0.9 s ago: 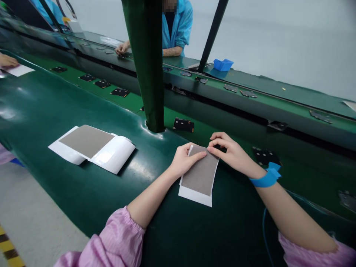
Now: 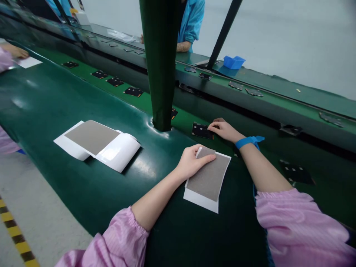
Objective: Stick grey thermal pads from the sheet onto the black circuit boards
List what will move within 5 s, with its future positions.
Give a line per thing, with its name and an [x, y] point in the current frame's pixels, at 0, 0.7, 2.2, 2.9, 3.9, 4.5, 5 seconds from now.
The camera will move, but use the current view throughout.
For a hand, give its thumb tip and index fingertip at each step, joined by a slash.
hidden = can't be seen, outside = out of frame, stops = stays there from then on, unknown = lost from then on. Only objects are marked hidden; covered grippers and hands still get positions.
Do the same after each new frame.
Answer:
black circuit board: [296, 174] [296, 174] [296, 174] outside hidden hidden hidden
black circuit board: [202, 131] [202, 131] [202, 131] [202, 131] [288, 169] outside outside
black circuit board: [174, 113] [174, 113] [174, 113] [174, 113] [174, 113] [242, 146] [270, 155]
left hand: [216, 156]/[210, 156] [216, 156]/[210, 156] [217, 156]/[209, 156] [221, 162]/[207, 156] [219, 158]/[208, 155] stops
right hand: [207, 128]/[208, 131] [215, 146]/[216, 148] [266, 134]/[265, 135] outside [267, 162]/[279, 167] [238, 144]/[245, 150] [257, 140]/[261, 132]

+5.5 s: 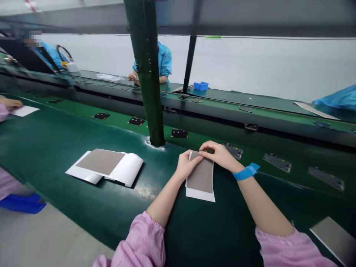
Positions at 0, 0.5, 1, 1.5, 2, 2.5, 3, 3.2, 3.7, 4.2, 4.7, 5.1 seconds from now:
grey thermal pad sheet on white backing: [201, 177] [187, 164] [186, 162] [190, 166] stops
left hand: [204, 156]/[199, 158] [180, 142]/[179, 147] [182, 142]/[179, 150] [189, 146]/[182, 154] [187, 146]/[183, 154] [187, 146]/[187, 147] [187, 147]/[185, 148] [190, 150]/[188, 149] [191, 150]/[189, 152] [189, 149]/[187, 150] stops
right hand: [199, 152]/[201, 153] [179, 140]/[182, 144] [195, 129]/[197, 133] [199, 135]/[200, 137] [201, 128]/[201, 130] [185, 143]/[187, 145] [192, 132]/[193, 135] [196, 132]/[197, 135] [198, 135]/[199, 136] [186, 145]/[188, 147] [189, 137]/[191, 141] [190, 133]/[192, 136]

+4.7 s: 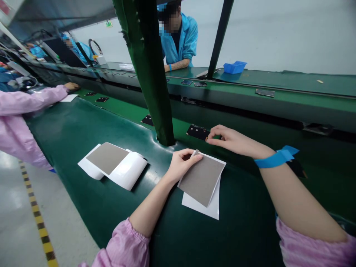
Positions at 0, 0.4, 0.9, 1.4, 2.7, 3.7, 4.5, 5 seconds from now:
grey thermal pad sheet on white backing: [202, 182] [202, 182] [202, 184] [202, 183] [202, 183] [200, 184] [199, 185] [195, 176]
black circuit board: [298, 168] [298, 168] [298, 168] outside outside stops
black circuit board: [198, 132] [198, 132] [198, 132] [198, 132] [239, 146] [332, 182] stops
black circuit board: [147, 120] [147, 120] [147, 120] [147, 120] [147, 120] [147, 120] [200, 142] [213, 141]
left hand: [202, 156]/[200, 157] [202, 155]/[201, 157] [203, 156]/[201, 158] [204, 158]/[201, 158] [205, 158]/[202, 158] [203, 158]/[203, 158] [203, 158]/[203, 158] [191, 147]/[192, 151]
right hand: [205, 140]/[208, 144] [209, 132]/[212, 136] [233, 129]/[233, 129] [320, 173]/[343, 176] [244, 151]/[252, 146] [200, 142]/[202, 145] [208, 138]/[208, 137] [220, 144]/[227, 140]

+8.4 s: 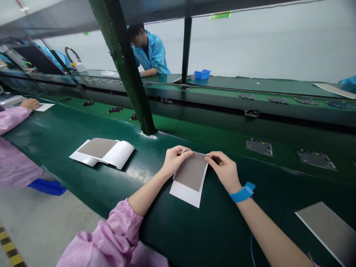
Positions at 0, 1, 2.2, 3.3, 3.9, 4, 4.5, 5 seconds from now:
grey thermal pad sheet on white backing: [190, 176] [189, 176] [188, 177] [173, 159] [173, 159] [171, 157] [165, 147] [166, 149]
left hand: [192, 151]/[190, 153] [192, 151]/[186, 156] [196, 156]/[191, 158] [178, 141]/[174, 144] [177, 140]/[175, 143] [173, 138]/[172, 141] [164, 131]/[163, 134] [166, 132]/[165, 135]
right hand: [206, 156]/[207, 157] [204, 157]/[206, 158] [205, 156]/[208, 155] [172, 119]/[175, 123] [178, 122]/[182, 120] [179, 118]/[182, 118] [167, 127]/[171, 130] [168, 119]/[171, 123]

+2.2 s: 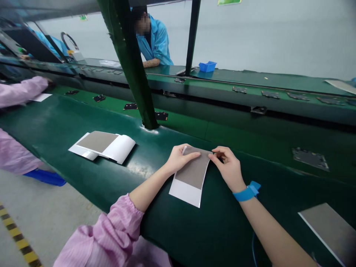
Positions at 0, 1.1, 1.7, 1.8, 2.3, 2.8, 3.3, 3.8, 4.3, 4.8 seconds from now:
grey thermal pad sheet on white backing: [191, 174] [175, 156] [175, 155] [174, 153] [167, 143] [169, 145] [170, 144] [170, 145] stops
black circuit board: [161, 116] [161, 116] [161, 116] [161, 116] [161, 116] [161, 116] [179, 120] [193, 124] [204, 126] [217, 128]
left hand: [201, 153]/[194, 155] [181, 137]/[177, 140] [180, 136]/[177, 139] [176, 134]/[175, 136] [167, 126]/[166, 129] [168, 127]/[167, 130] stops
right hand: [209, 154]/[212, 153] [175, 114]/[177, 117] [181, 117]/[184, 115] [182, 112]/[185, 113] [170, 122]/[174, 125] [171, 113]/[174, 118] [164, 111]/[166, 115] [169, 114]/[170, 115] [216, 132]/[218, 127] [228, 135]/[234, 126]

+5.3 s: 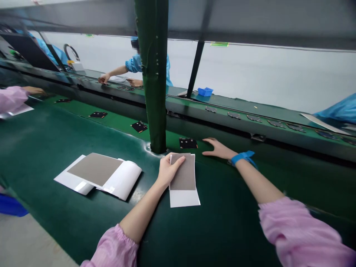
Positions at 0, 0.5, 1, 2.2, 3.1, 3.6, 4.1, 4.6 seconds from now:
grey thermal pad sheet on white backing: [183, 178] [183, 179] [183, 179] [184, 184] stops
black circuit board: [188, 143] [199, 146] [216, 156] [231, 160] [231, 160] [231, 160] [231, 160] hidden
black circuit board: [139, 127] [139, 127] [139, 127] [139, 127] [139, 127] [139, 127] [173, 141] [181, 144]
left hand: [184, 158]/[182, 160] [185, 158]/[183, 159] [184, 158]/[182, 160] [189, 162]/[185, 164] stops
right hand: [202, 153]/[201, 141] [207, 152]/[207, 144] [206, 149]/[210, 145] [195, 158]/[196, 162] [177, 136]/[177, 139] [181, 139]/[181, 142] [183, 147]/[189, 144] [192, 144]/[199, 141]

